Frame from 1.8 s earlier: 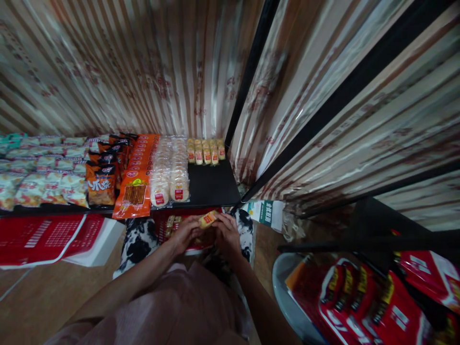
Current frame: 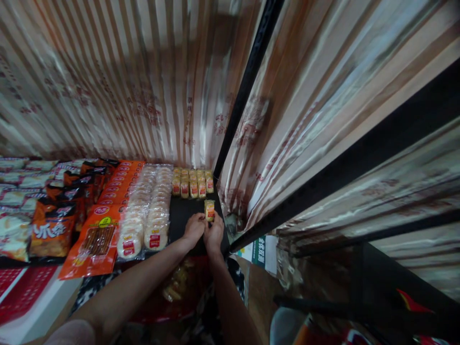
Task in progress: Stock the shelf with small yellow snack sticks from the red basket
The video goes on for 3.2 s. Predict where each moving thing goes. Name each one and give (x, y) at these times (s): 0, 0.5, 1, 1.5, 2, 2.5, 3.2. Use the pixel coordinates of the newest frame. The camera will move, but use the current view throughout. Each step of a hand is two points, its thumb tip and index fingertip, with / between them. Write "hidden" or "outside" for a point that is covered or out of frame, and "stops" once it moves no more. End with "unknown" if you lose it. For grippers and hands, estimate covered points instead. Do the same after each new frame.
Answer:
small yellow snack stick with red label: (210, 211) (214, 198) (214, 191) (211, 189) stops
left hand: (205, 223)/(208, 219) (212, 209)/(214, 206) (211, 201)/(214, 198) (209, 200)/(211, 197) (207, 200)/(211, 198) (206, 201)/(209, 197) (207, 215)/(211, 213)
right hand: (208, 221)/(212, 210) (213, 209)/(216, 200) (214, 202)/(215, 194) (211, 200)/(211, 193) unknown

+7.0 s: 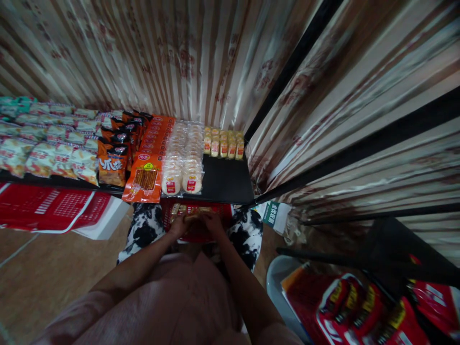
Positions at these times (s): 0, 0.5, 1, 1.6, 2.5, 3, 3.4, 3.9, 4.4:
small yellow snack stick with red label: (193, 218) (199, 218) (203, 217) (216, 215) (232, 203) (232, 202) (233, 200) (231, 197) (233, 187)
left hand: (190, 221)/(190, 215) (191, 222)/(191, 222) (197, 214)/(196, 216) unknown
right hand: (203, 216)/(199, 215) (210, 216)/(205, 217) (213, 218)/(209, 221) (224, 218)/(220, 216) (235, 212)/(236, 207) (238, 211)/(237, 205) (239, 210)/(238, 203) (239, 201)/(236, 194) (233, 195)/(237, 188)

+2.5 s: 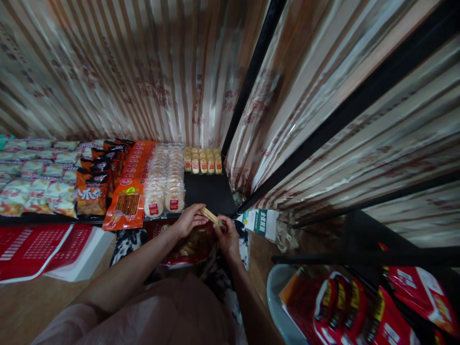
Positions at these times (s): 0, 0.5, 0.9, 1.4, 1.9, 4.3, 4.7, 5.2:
small yellow snack stick with red label: (212, 217) (212, 216) (213, 213) (212, 211) (212, 201) (189, 169) stops
left hand: (202, 206)/(206, 207) (206, 210)/(207, 205) (206, 215)/(207, 204) (211, 220)/(210, 209) (211, 210)/(208, 203) (207, 179)/(205, 171) (204, 179)/(203, 169) unknown
right hand: (216, 225)/(217, 220) (219, 224)/(218, 218) (220, 222)/(219, 216) (219, 214)/(216, 207) (214, 208)/(217, 201) (193, 181)/(189, 173) (193, 179)/(190, 171) (200, 187)/(196, 180)

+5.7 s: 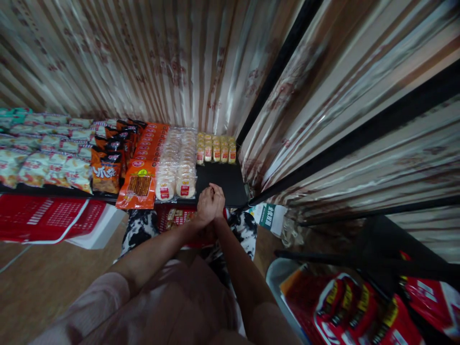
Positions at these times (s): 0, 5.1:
right hand: (212, 194)/(208, 186) (188, 231)/(188, 232)

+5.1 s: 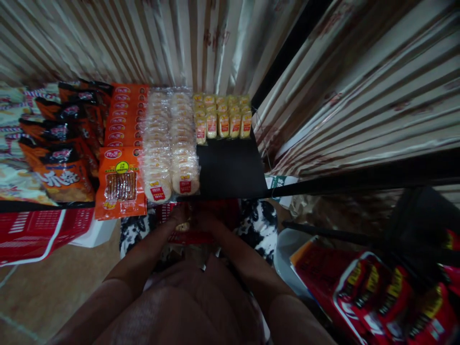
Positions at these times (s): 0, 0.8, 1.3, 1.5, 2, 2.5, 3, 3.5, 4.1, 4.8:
small yellow snack stick with red label: hidden (191, 218) (194, 216) (196, 217) (203, 218) (212, 223) (220, 223) (228, 217) (231, 220) (229, 211)
right hand: (194, 224)/(195, 224) (198, 219)/(194, 217) (200, 221)/(198, 220) (202, 221)/(201, 220) (205, 225)/(207, 206) (210, 230)/(208, 213) (224, 226)/(225, 216) (238, 218)/(233, 208) (244, 216)/(232, 235) (246, 216)/(239, 222)

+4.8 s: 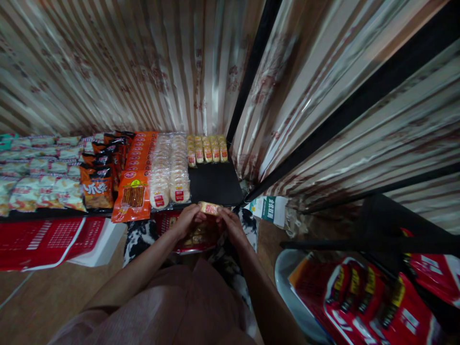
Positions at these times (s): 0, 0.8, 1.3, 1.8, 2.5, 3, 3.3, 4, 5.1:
small yellow snack stick with red label: (209, 208) (213, 206) (214, 199) (213, 191) (209, 177) (206, 171) (204, 166) (202, 160) (201, 160)
left hand: (203, 205)/(204, 212) (212, 218)/(212, 219) (212, 211)/(212, 210) (209, 205)/(208, 198) (208, 187)/(206, 181) (209, 182)/(207, 176) (209, 175)/(206, 170) (206, 166)/(203, 164) (205, 166)/(206, 162)
right hand: (220, 209)/(218, 217) (217, 200)/(215, 196) (214, 203)/(215, 197) (214, 195)/(214, 187) (210, 181)/(212, 177) (207, 175)/(208, 171) (205, 170)/(206, 167) (205, 165)/(205, 162) (206, 169)/(201, 164)

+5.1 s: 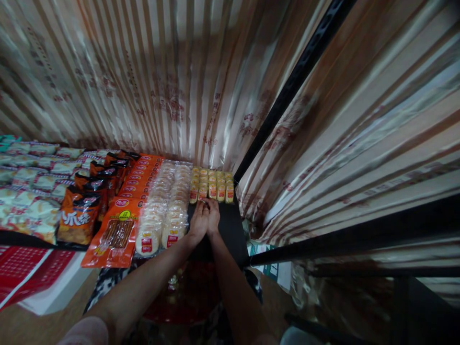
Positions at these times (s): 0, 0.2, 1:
left hand: (206, 208)/(208, 202) (208, 209)/(211, 200) (208, 257)/(213, 244)
right hand: (206, 208)/(202, 201) (206, 208)/(202, 201) (209, 246)/(202, 236)

